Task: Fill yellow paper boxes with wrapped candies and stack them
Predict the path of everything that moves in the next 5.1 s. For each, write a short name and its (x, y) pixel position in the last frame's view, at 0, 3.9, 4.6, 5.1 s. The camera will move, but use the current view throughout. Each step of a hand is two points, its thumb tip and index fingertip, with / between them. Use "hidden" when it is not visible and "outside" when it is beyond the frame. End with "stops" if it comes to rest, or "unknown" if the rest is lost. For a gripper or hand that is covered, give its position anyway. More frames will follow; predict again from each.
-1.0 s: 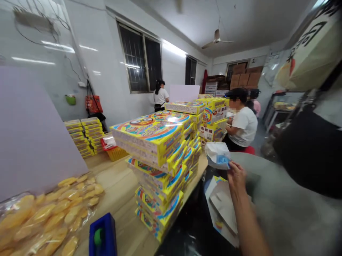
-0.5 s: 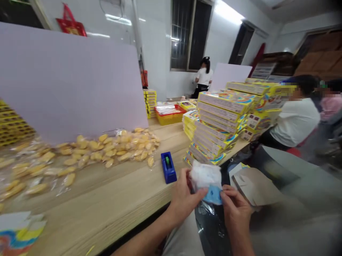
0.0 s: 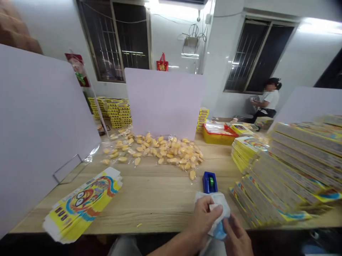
white and blue tissue pack: (215, 213) hidden (226, 156) (226, 156)
yellow cartoon paper box: (85, 199) (95, 201) (144, 209) (166, 237)
left hand: (225, 210)/(222, 208) (106, 203)/(98, 182) (157, 218)/(145, 188) (166, 233)/(164, 208)
right hand: (226, 220)/(224, 211) (192, 180)/(191, 173) (156, 216)/(154, 211) (187, 230)/(189, 207)

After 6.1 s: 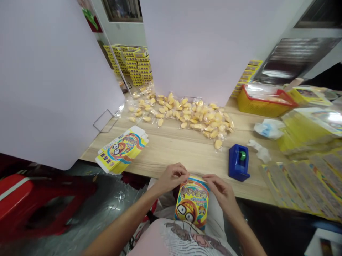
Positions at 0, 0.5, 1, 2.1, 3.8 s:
yellow cartoon paper box: (192, 203) (195, 198) (196, 194) (191, 183) (184, 193)
left hand: (190, 178)/(191, 178) (192, 174)/(191, 175) (192, 173)/(191, 173) (190, 160)/(190, 157) (200, 179)/(201, 178)
right hand: (208, 182)/(204, 183) (207, 176)/(206, 180) (217, 181)/(221, 173) (247, 168)/(243, 169) (202, 178)/(200, 178)

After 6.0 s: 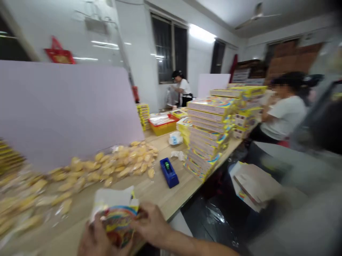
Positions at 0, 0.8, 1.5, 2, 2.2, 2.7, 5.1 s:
yellow cartoon paper box: (116, 220) (98, 250) outside outside outside outside hidden
left hand: (129, 227)/(101, 211) (123, 254)/(120, 219) (128, 250)/(128, 240) (128, 250)/(135, 241) (130, 246)/(134, 239) (130, 248)/(132, 242) unknown
right hand: (131, 223)/(132, 213) (123, 225)/(129, 224) (143, 238)/(144, 222) (154, 229)/(152, 226) (155, 228)/(152, 218) (148, 235)/(147, 234) (151, 218)/(156, 221)

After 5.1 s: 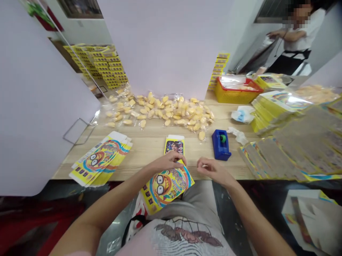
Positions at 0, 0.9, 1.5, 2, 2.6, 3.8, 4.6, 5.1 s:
yellow cartoon paper box: hidden (157, 182) (155, 155) (156, 153) stops
yellow cartoon paper box: (100, 158) (100, 158) (104, 159) (143, 160) (185, 192) (188, 200) (176, 182) (169, 181)
right hand: (199, 169)/(200, 173) (174, 172)/(177, 171) (159, 171)/(156, 168) (155, 167)/(154, 159) (198, 185)/(196, 168) (200, 172)/(201, 176) (225, 147)/(225, 150) (226, 156)/(221, 157)

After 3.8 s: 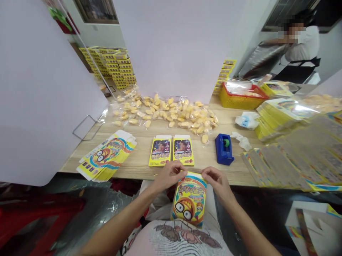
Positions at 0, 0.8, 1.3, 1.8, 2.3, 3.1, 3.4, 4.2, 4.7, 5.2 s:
yellow cartoon paper box: (190, 200) (178, 181) (171, 180) (170, 186) (174, 193) (183, 152) (181, 151) (182, 148) stops
yellow cartoon paper box: (107, 154) (107, 154) (107, 154) (107, 154) (107, 154) (112, 155) (110, 150) (189, 196) (188, 203) (191, 203)
left hand: (187, 172)/(187, 174) (180, 160)/(181, 156) (180, 157)/(180, 154) (188, 168)/(190, 165) (190, 180)/(194, 177) (121, 158)/(111, 141) (119, 153)/(106, 135) (185, 191)/(184, 173) (184, 179)/(185, 171) (188, 175)/(188, 174)
right hand: (203, 173)/(204, 177) (228, 150)/(229, 153) (229, 159)/(224, 160) (201, 172)/(203, 176) (192, 185)/(187, 177) (182, 169)/(182, 159) (172, 169)/(173, 164) (202, 190)/(203, 171) (202, 183)/(200, 173) (202, 177)/(203, 176)

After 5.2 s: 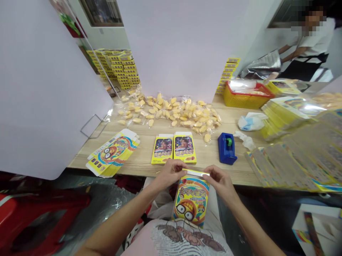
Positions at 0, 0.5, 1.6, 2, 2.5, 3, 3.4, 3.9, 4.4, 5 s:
yellow cartoon paper box: hidden hidden hidden hidden hidden hidden hidden (185, 158) (152, 163) (148, 152)
yellow cartoon paper box: (162, 149) (162, 149) (162, 149) (162, 149) (162, 149) (162, 149) (162, 149) (165, 157) (113, 147) (99, 146)
yellow cartoon paper box: (184, 146) (184, 146) (184, 146) (184, 146) (184, 146) (184, 146) (184, 146) (185, 150) (155, 154) (142, 146)
yellow cartoon paper box: (191, 200) (193, 199) (177, 191) (172, 189) (170, 197) (164, 191) (152, 149) (162, 148) (116, 135) (101, 136)
left hand: (189, 172)/(189, 171) (190, 177)/(189, 181) unknown
right hand: (203, 175)/(204, 175) (205, 183)/(204, 184) (232, 161)/(230, 164) (201, 178)/(205, 182) (191, 183)/(196, 180) unknown

